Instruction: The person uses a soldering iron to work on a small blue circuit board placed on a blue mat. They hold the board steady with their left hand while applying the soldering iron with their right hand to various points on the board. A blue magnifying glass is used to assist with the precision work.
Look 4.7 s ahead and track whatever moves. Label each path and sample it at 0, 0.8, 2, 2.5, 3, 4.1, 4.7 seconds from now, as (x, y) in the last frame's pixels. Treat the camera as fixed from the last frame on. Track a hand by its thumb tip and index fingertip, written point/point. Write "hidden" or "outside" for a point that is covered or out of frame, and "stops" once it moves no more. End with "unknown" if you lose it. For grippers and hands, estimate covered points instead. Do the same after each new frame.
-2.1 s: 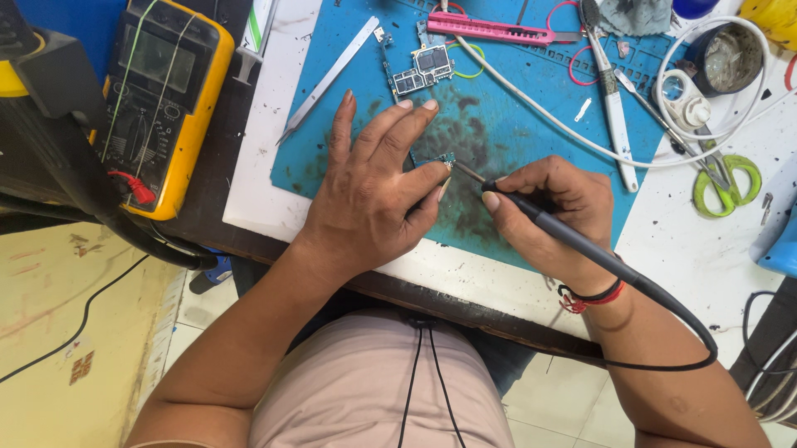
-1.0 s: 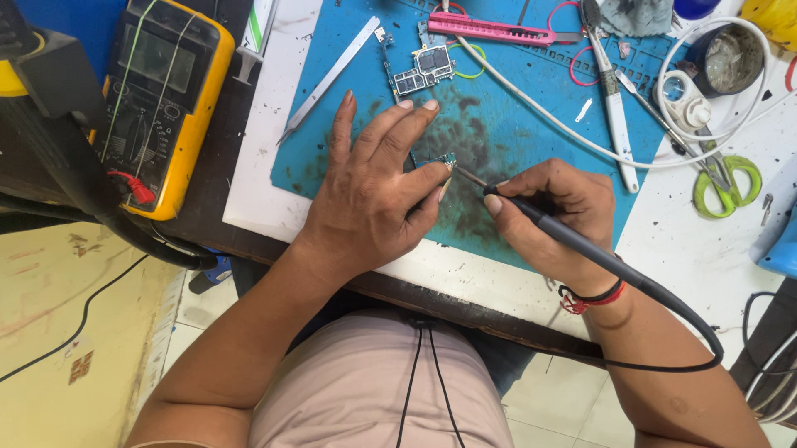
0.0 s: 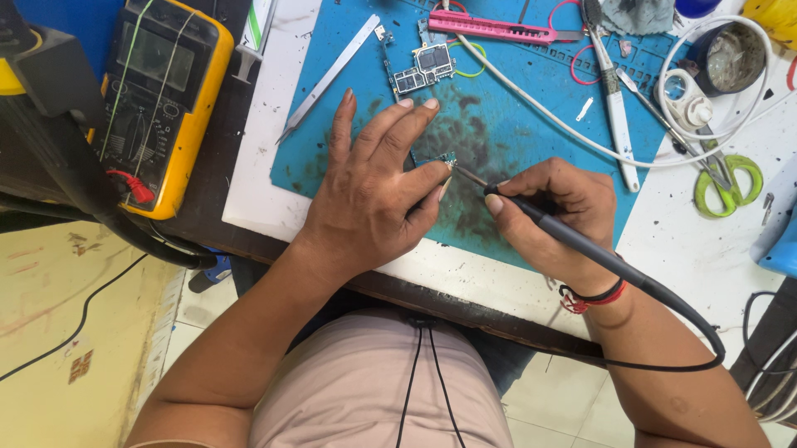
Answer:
black soldering iron: (558, 229) (582, 221) (596, 234) (607, 204) (566, 225) stops
small blue circuit board: (422, 72) (422, 75) (442, 146) stops
left hand: (442, 189)/(441, 176) (440, 189)/(445, 151) (449, 161)/(454, 110) (448, 142)/(448, 117) stops
right hand: (495, 200)/(509, 195) (523, 172)/(538, 167) (529, 192)/(544, 185) (536, 170)/(551, 166) (504, 191)/(522, 184) (507, 189)/(523, 185) (513, 189)/(529, 186)

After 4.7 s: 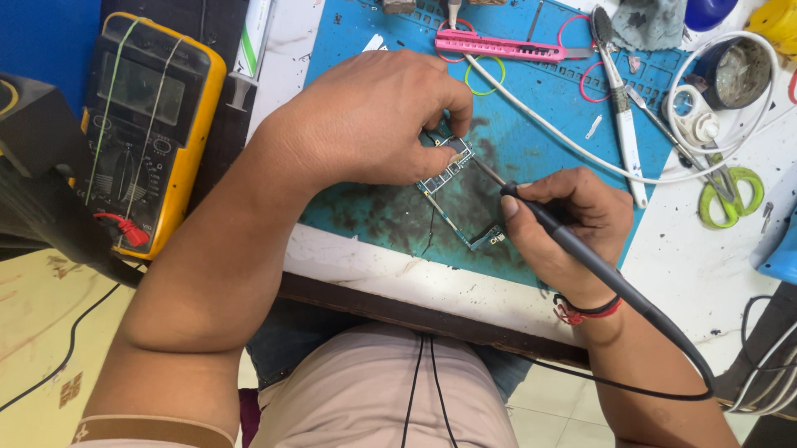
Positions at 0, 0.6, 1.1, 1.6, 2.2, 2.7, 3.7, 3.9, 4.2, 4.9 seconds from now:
black soldering iron: (568, 240) (569, 240) (570, 242) (570, 242) (582, 242) (697, 178) (729, 4) outside (701, 117) (623, 251)
round dark blue spool: (707, 11) (707, 11) (707, 11) (707, 11) (707, 11) (707, 11) outside outside (645, 42) (478, 51)
left hand: (447, 159)/(448, 133) (447, 159)/(448, 133) (447, 159)/(449, 133) (447, 160)/(449, 134) (449, 157)/(449, 134) (448, 174)/(448, 112) (470, 121)/(480, 110) (498, 107)/(501, 85) (552, 80)/(567, 71) (528, 67)/(516, 53)
right hand: (513, 202)/(529, 199) (514, 200)/(528, 199) (514, 201)/(528, 199) (515, 201)/(528, 198) (530, 192)/(546, 188) (669, 117)/(698, 96) outside outside (603, 64)/outside (615, 205)/(627, 145)

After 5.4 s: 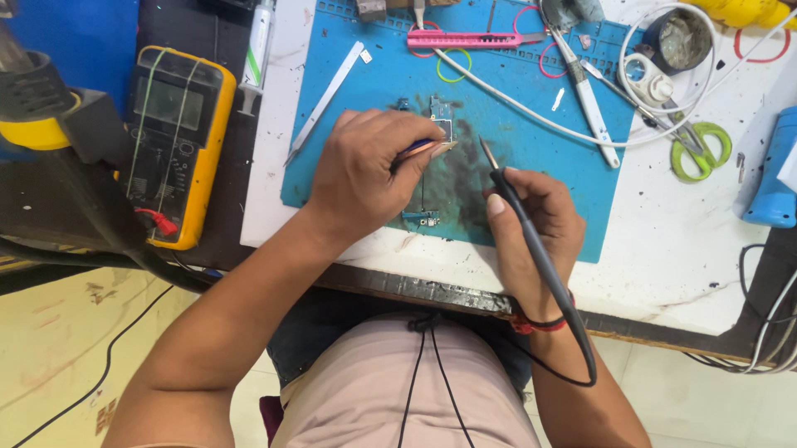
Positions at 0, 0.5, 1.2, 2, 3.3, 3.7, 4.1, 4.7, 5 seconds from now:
black soldering iron: (526, 227) (509, 235) (508, 235) (500, 237) (499, 233) (493, 235) (491, 236) (484, 236) (485, 238)
small blue circuit board: (436, 129) (436, 131) (435, 132) (429, 130) (421, 135) (419, 137) stops
round dark blue spool: (417, 147) (401, 155) hidden hidden (412, 188) (410, 189) (409, 189) (405, 191) (398, 193)
left hand: (443, 148)/(436, 138) (431, 151)/(427, 147) (434, 159)/(434, 152) (424, 161)/(428, 155) (423, 186)/(422, 170) (424, 187)/(423, 171) (423, 188)/(423, 171) (425, 189)/(422, 169) (420, 199)/(416, 161)
right hand: (499, 197)/(511, 172) (476, 202)/(490, 189) (476, 200)/(489, 188) (464, 204)/(475, 190) (463, 204)/(474, 192) (459, 207)/(470, 194) (459, 207)/(470, 194) (453, 209)/(463, 198) (455, 209)/(465, 199)

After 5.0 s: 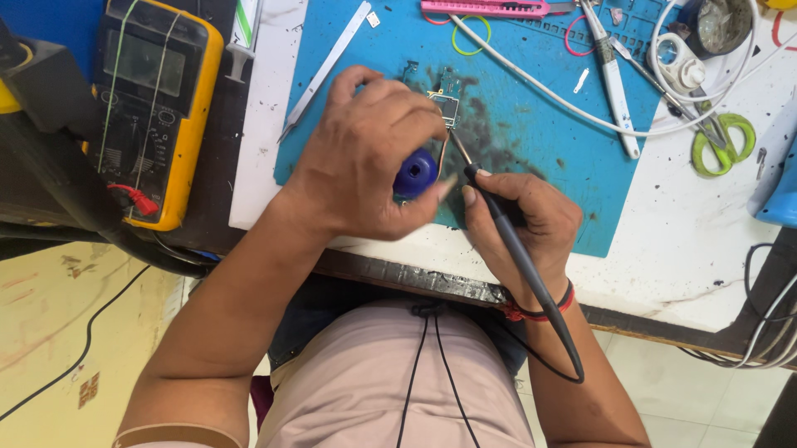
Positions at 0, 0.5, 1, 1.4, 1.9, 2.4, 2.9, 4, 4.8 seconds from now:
black soldering iron: (502, 223) (502, 222) (501, 223) (504, 225) (505, 225) (504, 224) (504, 224) (505, 226) (517, 230)
left hand: (435, 178)/(434, 136) (411, 133)/(429, 110) (412, 134)/(428, 112) (413, 136)/(428, 114) (411, 135)/(429, 115) (412, 137)/(427, 115) (411, 138)/(429, 116) (433, 204)/(424, 142) (444, 202)/(421, 157)
right hand: (470, 190)/(483, 179) (471, 191)/(484, 178) (471, 191)/(484, 180) (474, 191)/(487, 180) (474, 192)/(488, 179) (473, 192)/(487, 179) (471, 192)/(485, 179) (473, 191)/(484, 178) (487, 192)/(502, 181)

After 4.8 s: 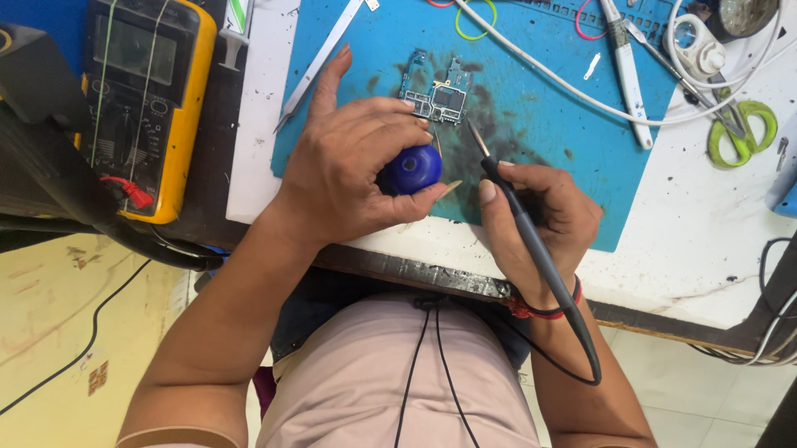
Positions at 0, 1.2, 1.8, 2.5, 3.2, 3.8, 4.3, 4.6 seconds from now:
black soldering iron: (522, 220) (522, 218) (514, 217) (511, 219) (503, 219) stops
round dark blue spool: (413, 167) (398, 154) (408, 127) (415, 142) (416, 143) (415, 148) (421, 152) (421, 156)
left hand: (445, 192)/(422, 145) (436, 146)/(434, 124) (443, 120)/(437, 115) (445, 137)/(440, 133) (444, 139)/(435, 133) (443, 148)/(437, 131) (432, 162)/(435, 128) (427, 164)/(435, 130)
right hand: (490, 181)/(507, 169) (490, 182)/(509, 166) (482, 184)/(501, 171) (481, 185)/(496, 173) (471, 190)/(487, 177) (466, 190)/(481, 178) stops

